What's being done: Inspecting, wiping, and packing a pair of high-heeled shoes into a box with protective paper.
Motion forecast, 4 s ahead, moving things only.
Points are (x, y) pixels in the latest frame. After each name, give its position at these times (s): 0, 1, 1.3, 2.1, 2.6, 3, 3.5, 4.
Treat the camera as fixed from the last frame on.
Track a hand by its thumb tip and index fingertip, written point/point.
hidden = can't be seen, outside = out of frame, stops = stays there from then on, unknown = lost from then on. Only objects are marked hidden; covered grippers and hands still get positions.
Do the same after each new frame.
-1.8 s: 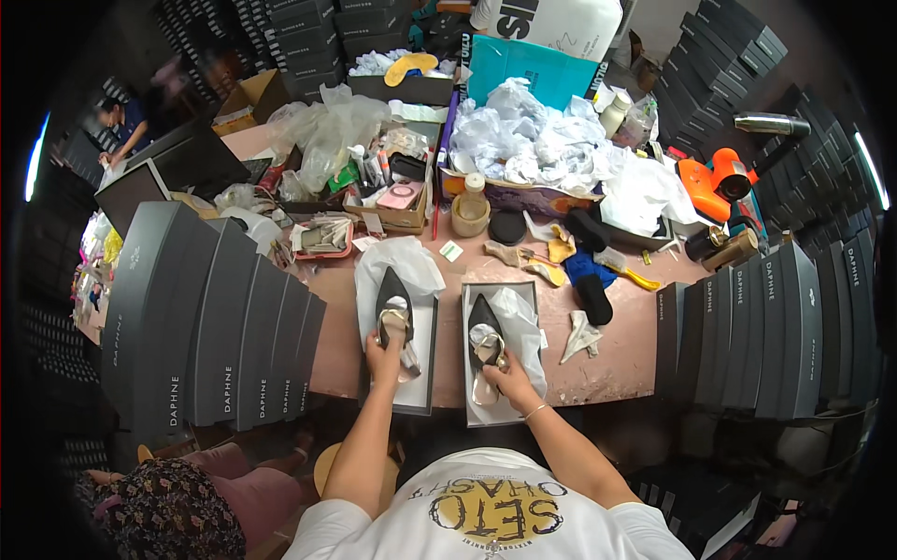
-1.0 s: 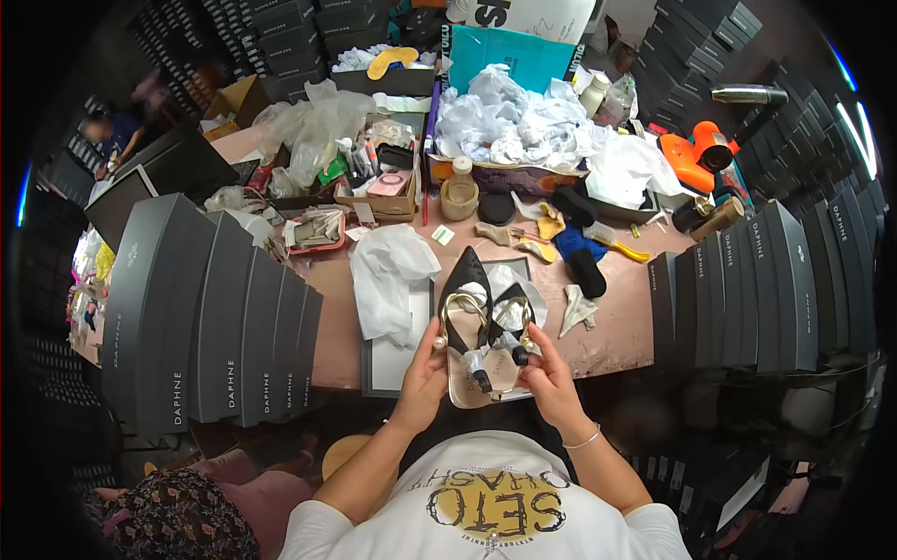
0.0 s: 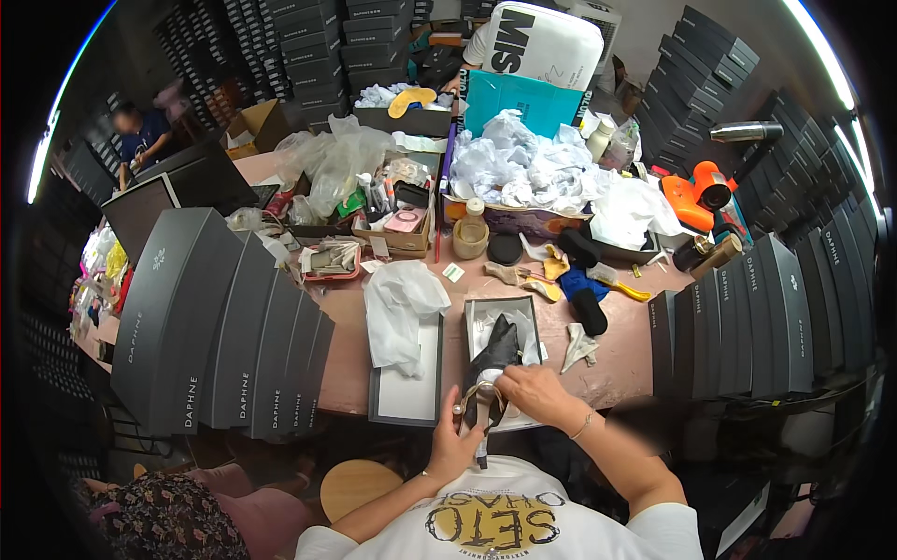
black pointed high-heeled shoe: (488, 375) (395, 353) (400, 348) (399, 355) (416, 338) (471, 387) (487, 372) (475, 384)
black pointed high-heeled shoe: (510, 344) (496, 354) (501, 352) (520, 373) (526, 371) (517, 387) (609, 364) (606, 337)
left hand: (482, 424)/(458, 388) (405, 402)/(413, 374) (430, 382)/(434, 347) (406, 392)/(414, 356) (415, 352)/(412, 343) (467, 354)/(479, 356) (481, 345)/(489, 348) (504, 390)/(515, 373)
right hand: (505, 384)/(505, 380) (499, 397)/(486, 390) (508, 397)/(493, 388) (535, 386)/(529, 370) (549, 362)/(536, 358) (534, 354)/(517, 357) (630, 329)/(620, 330) (517, 417)/(495, 375)

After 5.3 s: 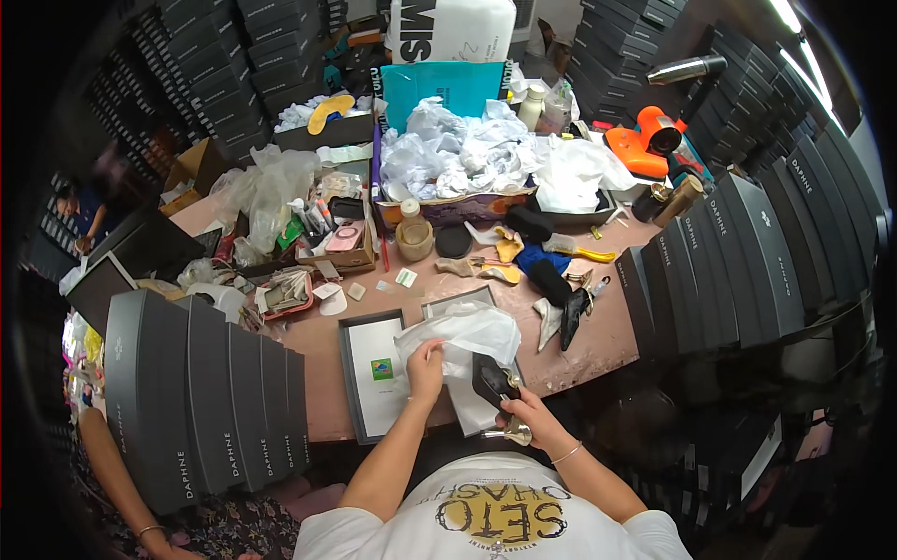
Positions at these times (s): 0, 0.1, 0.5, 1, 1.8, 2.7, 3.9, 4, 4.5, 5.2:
black pointed high-heeled shoe: (498, 392) (499, 381) (542, 374) (541, 400) (530, 382) (572, 394) hidden hidden hidden hidden
white protective shoe bag: (462, 336) (462, 332) (496, 283) (513, 314) (522, 363) (569, 392) (479, 373) (478, 371) (478, 384) (479, 402)
white protective shoe bag: (469, 395) (469, 395) (469, 395) (469, 395) (469, 395) (469, 395) (469, 395) (469, 395) (514, 346) (525, 362)
left hand: (447, 345)/(441, 333) (453, 336)/(453, 324) (463, 338)/(469, 325) (509, 370)/(519, 354) (551, 460)/(571, 450) (476, 426)/(487, 404) (491, 398)/(478, 379) (492, 395)/(474, 380) (456, 323)/(470, 317) (466, 396)/(473, 396)
right hand: (502, 404)/(498, 395) (503, 410)/(496, 397) (553, 374)/(544, 367) (557, 400)/(532, 393) (513, 358)/(514, 337) (573, 394)/(569, 374) (486, 343)/(488, 324) (494, 329)/(493, 316) (498, 432)/(477, 422) (487, 382)/(487, 376)

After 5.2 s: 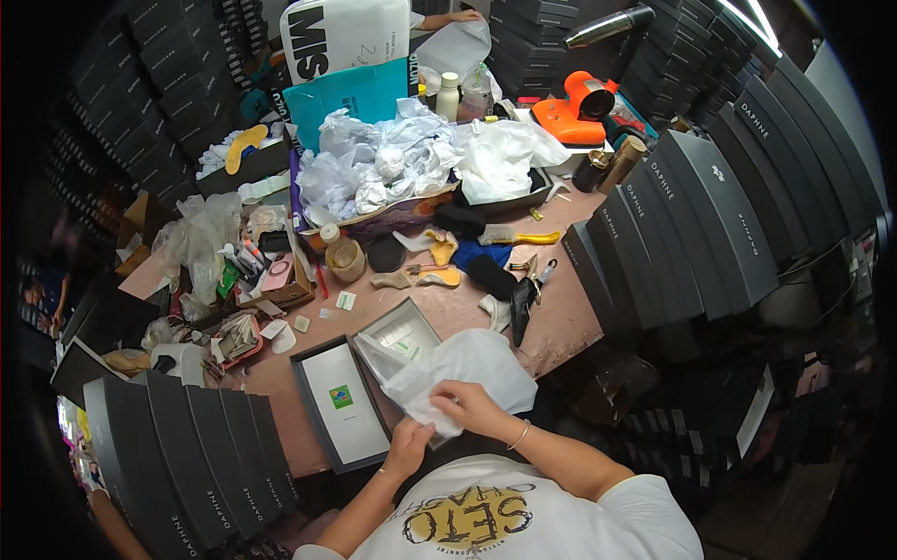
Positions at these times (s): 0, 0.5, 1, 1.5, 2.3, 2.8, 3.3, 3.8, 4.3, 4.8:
black pointed high-heeled shoe: (524, 302) (520, 304) (560, 305) (536, 312) (495, 385) (463, 398) (456, 371) (461, 394) (424, 418) (424, 371)
white protective shoe bag: (462, 381) (451, 385) (387, 332) (381, 353) (409, 349) (386, 357) (430, 384) (437, 403) (399, 424) (414, 369)
left hand: (421, 416)/(430, 413) (397, 391)/(386, 371) (321, 380)/(306, 356) (288, 372)/(282, 350) (401, 339)/(398, 339) (409, 383)/(405, 364) (465, 442)/(482, 424) (416, 438)/(400, 403) (379, 416)/(362, 365) (433, 401)/(425, 382)
right hand: (436, 400)/(437, 393) (527, 310)/(517, 290) (563, 309)/(562, 312) (534, 344)/(546, 314) (529, 394)/(494, 398) (478, 423)/(471, 402) (454, 394)/(447, 374) (436, 412)/(422, 394) (459, 417)/(437, 394) (431, 364)/(430, 330)

